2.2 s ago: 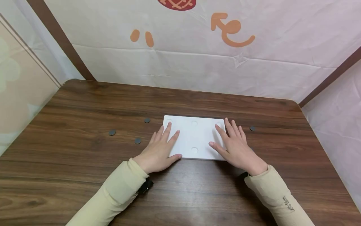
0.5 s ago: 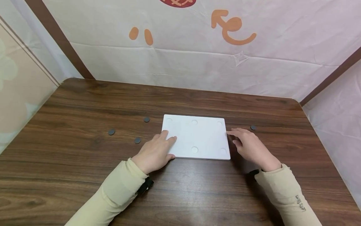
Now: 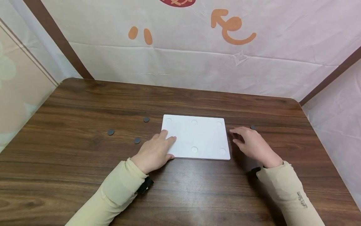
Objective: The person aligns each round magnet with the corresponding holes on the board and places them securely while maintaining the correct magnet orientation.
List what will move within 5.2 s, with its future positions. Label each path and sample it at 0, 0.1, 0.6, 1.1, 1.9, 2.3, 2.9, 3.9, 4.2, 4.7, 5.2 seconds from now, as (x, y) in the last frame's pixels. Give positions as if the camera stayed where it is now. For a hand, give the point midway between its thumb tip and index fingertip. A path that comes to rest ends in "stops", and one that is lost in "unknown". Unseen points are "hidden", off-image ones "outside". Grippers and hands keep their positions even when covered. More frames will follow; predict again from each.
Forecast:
dark round magnet: hidden hidden hidden hidden (236, 129) (234, 130) (233, 131) (226, 128) (224, 127) (218, 125) (211, 123)
right hand: (225, 135) (225, 135) (226, 134) (228, 131) (228, 130) (227, 132) (225, 132) (221, 129) (218, 127) (212, 125) (205, 123)

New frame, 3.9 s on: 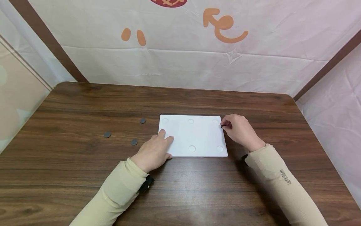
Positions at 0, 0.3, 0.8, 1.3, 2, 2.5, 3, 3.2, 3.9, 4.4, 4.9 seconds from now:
dark round magnet: (222, 126) (219, 125) (213, 123) (207, 122) (198, 122) (193, 122) (191, 121) stops
right hand: (216, 127) (214, 126) (208, 124) (201, 122) (192, 120) (187, 120) stops

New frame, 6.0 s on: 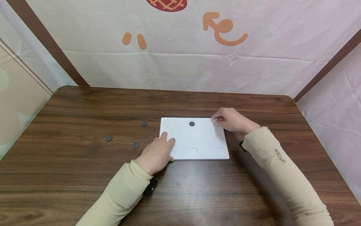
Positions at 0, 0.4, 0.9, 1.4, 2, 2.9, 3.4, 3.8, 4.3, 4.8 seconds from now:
dark round magnet: hidden hidden hidden hidden hidden (250, 126) (249, 126) (247, 126) (240, 125) (231, 123)
right hand: (207, 120) (211, 119) (220, 119) (227, 119) (236, 123) (241, 125) (241, 126) (239, 126) (233, 125) (223, 123)

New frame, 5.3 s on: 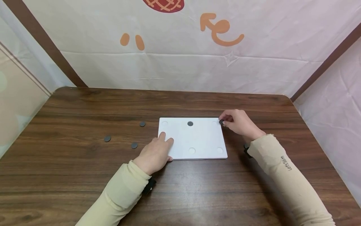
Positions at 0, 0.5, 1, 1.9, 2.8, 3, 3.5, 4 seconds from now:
dark round magnet: (222, 122) (217, 123) stops
right hand: (215, 121) (210, 122) (209, 122) (209, 123) (210, 123) (210, 124) (222, 133) (234, 144)

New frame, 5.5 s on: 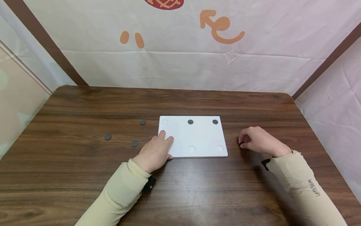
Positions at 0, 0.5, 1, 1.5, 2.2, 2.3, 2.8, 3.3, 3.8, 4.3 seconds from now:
dark round magnet: (241, 144) (233, 142) (226, 141) (222, 143) (220, 147) stops
right hand: (233, 145) (226, 142) (219, 140) (215, 142) (213, 146) stops

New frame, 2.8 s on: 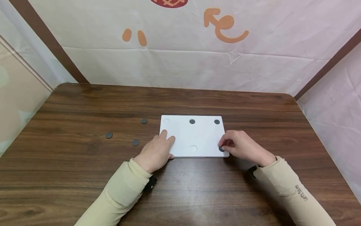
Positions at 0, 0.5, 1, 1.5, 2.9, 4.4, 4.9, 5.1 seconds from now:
left hand: (166, 150) (166, 151) (166, 151) (166, 150) (166, 151) (156, 137) (147, 130) unknown
right hand: (214, 147) (214, 147) (214, 148) (215, 149) (209, 149) (211, 155) (211, 154) unknown

